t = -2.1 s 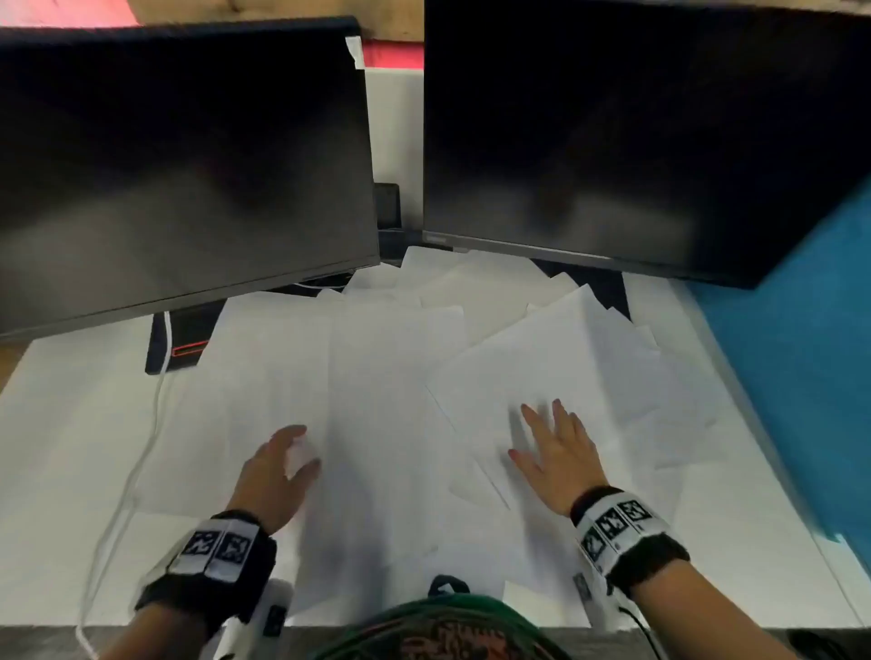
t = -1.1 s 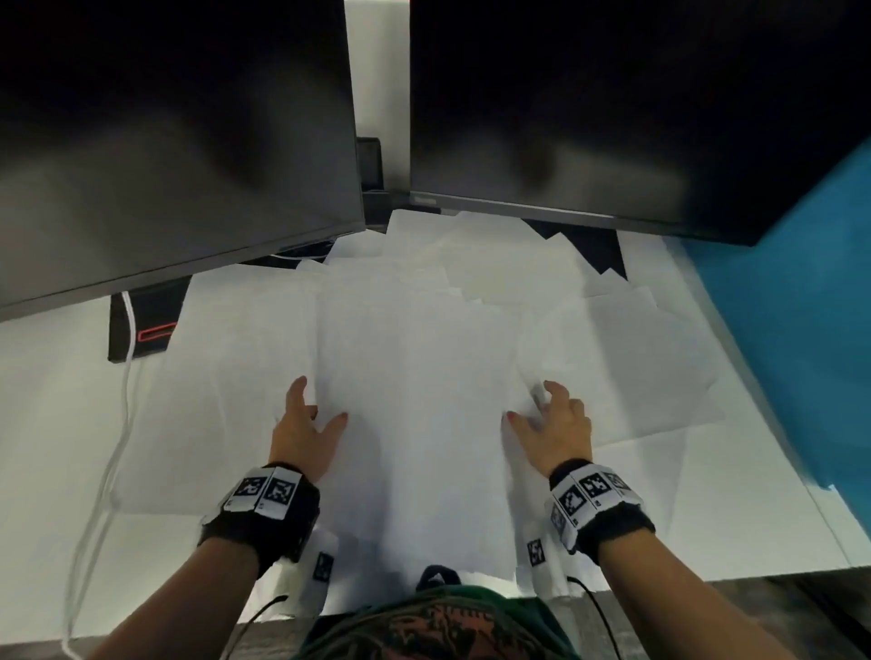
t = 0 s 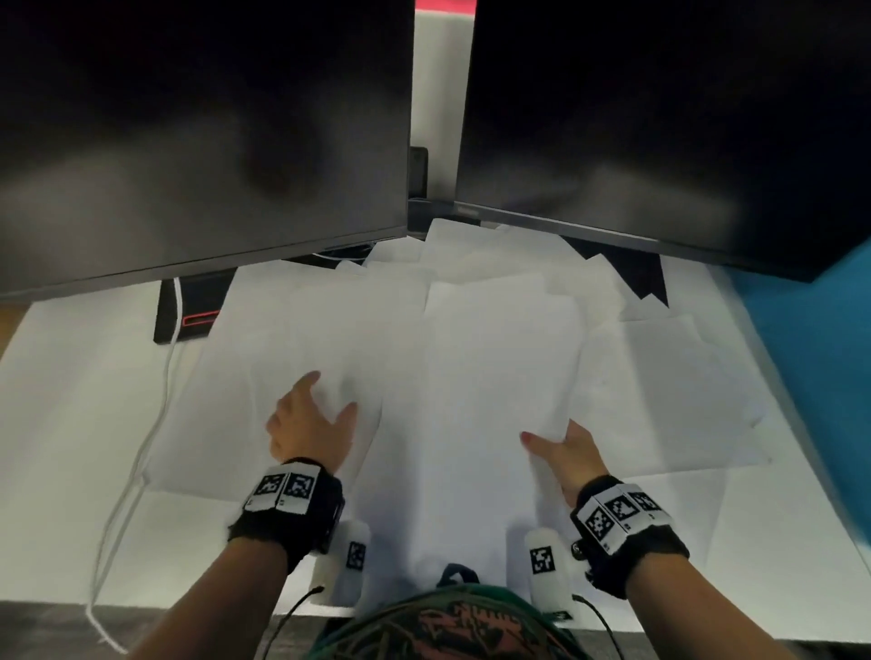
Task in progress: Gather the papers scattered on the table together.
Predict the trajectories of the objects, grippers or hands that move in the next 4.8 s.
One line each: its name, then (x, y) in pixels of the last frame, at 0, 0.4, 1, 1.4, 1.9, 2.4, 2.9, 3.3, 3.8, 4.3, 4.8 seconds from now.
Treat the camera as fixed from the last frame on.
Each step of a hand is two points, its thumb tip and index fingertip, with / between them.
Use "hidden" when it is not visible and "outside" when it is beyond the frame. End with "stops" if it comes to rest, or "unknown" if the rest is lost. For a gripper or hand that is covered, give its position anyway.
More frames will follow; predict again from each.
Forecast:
stack of white papers: (456, 429) (434, 426) (407, 428) (404, 425) (405, 426) (407, 427) (411, 432) (417, 423) (402, 428) (411, 433) (413, 437)
left hand: (353, 405)/(318, 376) (332, 412)/(293, 375) (381, 427)/(364, 404) (353, 428)/(347, 416) (352, 432)/(349, 425) (354, 433)/(352, 429) (358, 434)/(359, 431) (376, 451)/(378, 441) (357, 444)/(358, 434) (357, 447)/(362, 439) (357, 455)/(365, 450)
right hand: (522, 435)/(526, 422) (507, 433)/(510, 417) (464, 435)/(471, 411) (483, 409)/(493, 396) (536, 359)/(565, 387) (577, 385)/(575, 387) (502, 428)/(490, 403) (466, 416)/(478, 391) (496, 405)/(513, 397) (624, 441)/(659, 452) (579, 435)/(618, 419)

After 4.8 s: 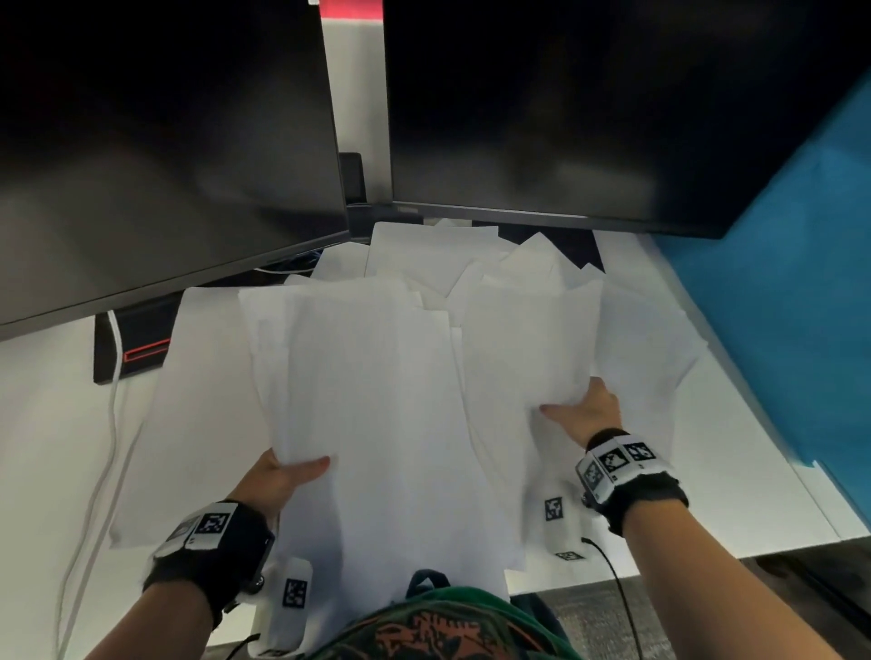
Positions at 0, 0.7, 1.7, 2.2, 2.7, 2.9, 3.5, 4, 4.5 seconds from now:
stack of white papers: (384, 435) (393, 435) (393, 397) (406, 418) (407, 421) (407, 420) (402, 419) (404, 422) (382, 395)
left hand: (330, 462)/(336, 455) (342, 460)/(346, 440) (350, 434)/(351, 412) (346, 431)/(346, 419) (347, 435)/(350, 428) (347, 432)/(349, 428) (344, 434)/(347, 426) (345, 435)/(348, 428) (322, 412)/(324, 396)
right hand: (542, 407)/(575, 388) (505, 399)/(505, 372) (477, 382)/(477, 384) (602, 396)/(623, 384) (631, 415)/(680, 409) (623, 409)/(641, 400) (558, 390)/(576, 396) (586, 414)/(585, 407) (600, 405)/(609, 394)

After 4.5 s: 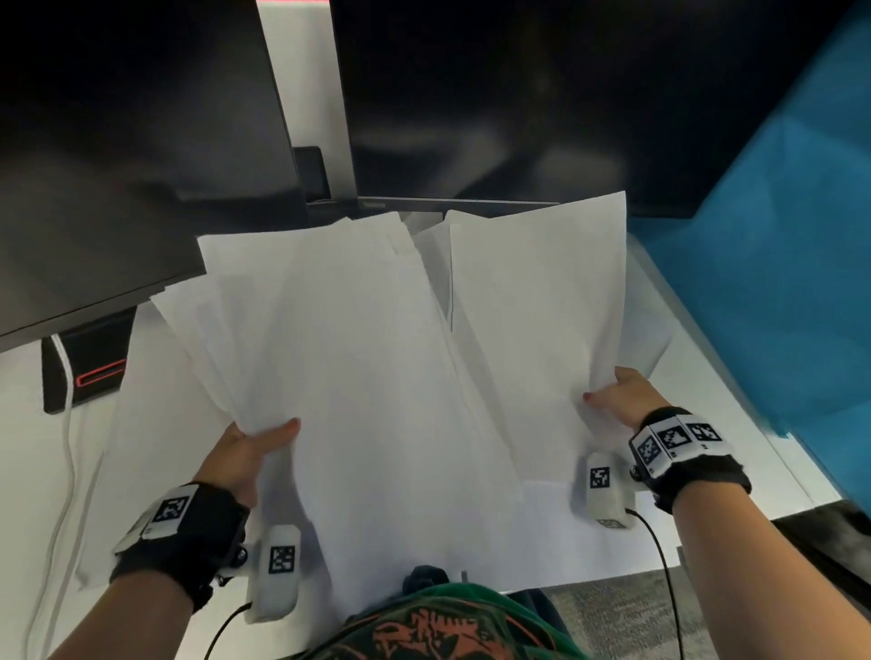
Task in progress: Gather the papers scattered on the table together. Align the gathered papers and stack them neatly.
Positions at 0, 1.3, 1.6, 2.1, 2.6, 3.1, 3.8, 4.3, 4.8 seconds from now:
stack of white papers: (361, 401) (460, 418) (444, 416) (454, 414) (464, 409) (470, 405) (470, 411) (475, 408) (495, 399)
small bunch of white sheets: (163, 429) (163, 429) (163, 429) (163, 429) (163, 429) (204, 432) (269, 419) (292, 413) (315, 380)
left hand: (298, 425)/(300, 408) (285, 397)/(242, 378) (310, 419)/(316, 404) (355, 418)/(356, 395) (368, 406)/(381, 379) (190, 416)/(172, 396) (225, 428)/(203, 429) (252, 433)/(243, 428) (289, 380)/(299, 360)
right hand: (582, 395)/(591, 382) (510, 414)/(515, 406) (504, 412)/(505, 398) (525, 422)/(508, 400) (518, 422)/(511, 405) (514, 413)/(513, 396) (500, 418)/(496, 404) stops

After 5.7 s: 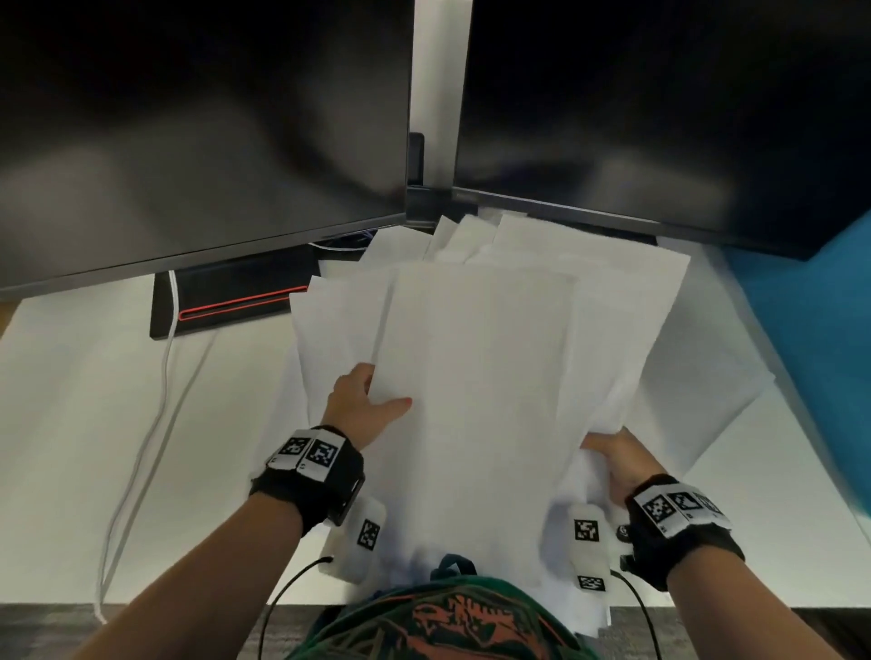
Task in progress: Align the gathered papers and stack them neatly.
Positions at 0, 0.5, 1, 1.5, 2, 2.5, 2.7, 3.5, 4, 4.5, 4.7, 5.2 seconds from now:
stack of white papers: (490, 415) (490, 409) (492, 387) (522, 403) (516, 412) (520, 414) (517, 413) (515, 419) (500, 421) (494, 421) stops
left hand: (410, 399)/(389, 376) (421, 405)/(416, 386) (402, 445)/(411, 414) (336, 366)/(314, 349) (366, 354)/(317, 337) (387, 371)/(377, 372) (370, 363)/(369, 368) (344, 361)/(344, 364) (295, 250)/(295, 288) (397, 399)/(390, 397) (406, 414)/(389, 409) (418, 425)/(404, 398)
right hand: (563, 441)/(553, 416) (617, 378)/(570, 379) (565, 412)/(566, 396) (568, 415)/(579, 406) (560, 419)/(570, 417) (569, 428)/(579, 423) (569, 426)/(584, 424) (561, 432)/(569, 421) (559, 433)/(568, 425) (577, 448)/(576, 438) (558, 443)/(563, 430) (569, 394)/(576, 402)

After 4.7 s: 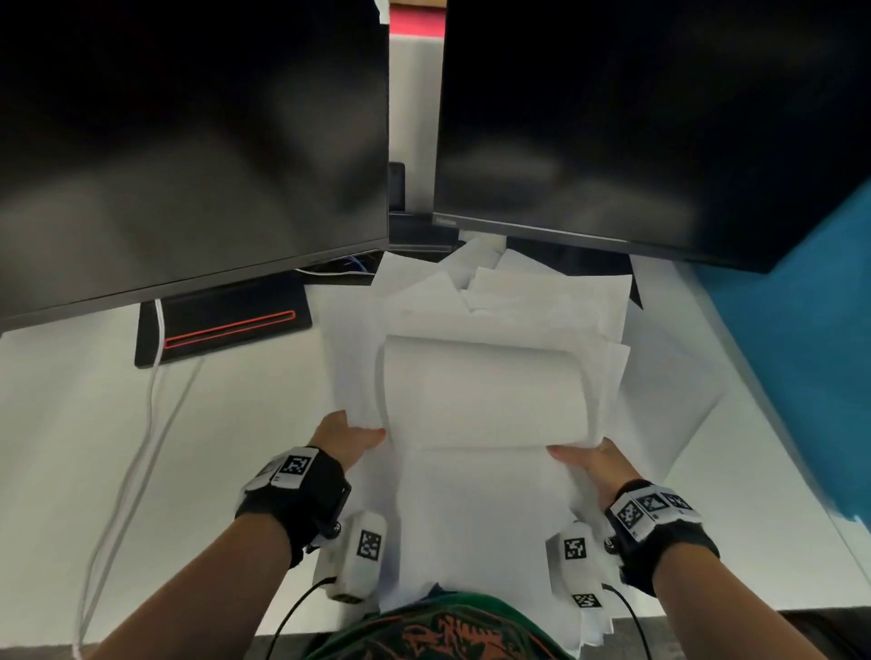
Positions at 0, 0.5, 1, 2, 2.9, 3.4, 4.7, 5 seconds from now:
stack of white papers: (483, 442) (480, 443) (482, 415) (467, 399) (420, 404) (417, 406) (431, 408) (432, 411)
left hand: (393, 434)/(377, 429) (405, 444)/(391, 418) (419, 428)/(413, 396) (419, 411)/(411, 393) (354, 423)/(348, 423) (362, 416)/(352, 418) (369, 426)/(368, 417) (369, 429)/(368, 420)
right hand: (543, 457)/(548, 443) (551, 407)/(559, 415) (525, 432)/(536, 429) (512, 440)/(509, 414) (649, 446)/(699, 403) (590, 410)/(625, 394) (526, 425)/(537, 412) (573, 423)/(578, 420)

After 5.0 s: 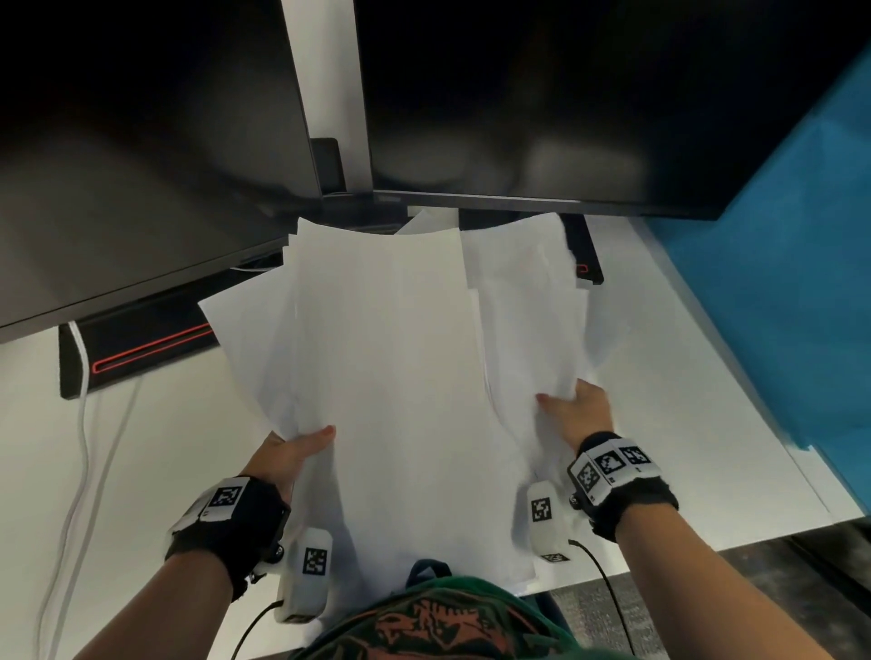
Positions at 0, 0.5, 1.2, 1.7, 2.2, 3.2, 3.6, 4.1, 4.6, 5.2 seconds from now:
stack of white papers: (397, 401) (391, 414) (426, 420) (409, 411) (389, 396) (392, 400) (392, 403) (397, 409) (399, 411) (394, 407)
fanned bunch of white sheets: (547, 355) (547, 355) (547, 355) (547, 355) (547, 350) (532, 332) (533, 336) (528, 335) (601, 353) (602, 331)
left hand: (333, 429)/(331, 420) (327, 434)/(326, 429) (329, 436)/(325, 429) (311, 396)/(333, 405) (315, 427)/(303, 418) (324, 423)/(322, 412) (324, 426)/(320, 412) (326, 430)/(321, 413) (326, 432)/(321, 415) (339, 425)/(322, 421)
right hand: (541, 394)/(546, 389) (674, 395)/(684, 389) (538, 409)/(535, 397) (473, 426)/(480, 388) (553, 372)/(587, 367) (554, 360)/(560, 365) (538, 348)/(579, 341) (495, 402)/(504, 390) (600, 420)/(598, 413) (585, 396)/(592, 398)

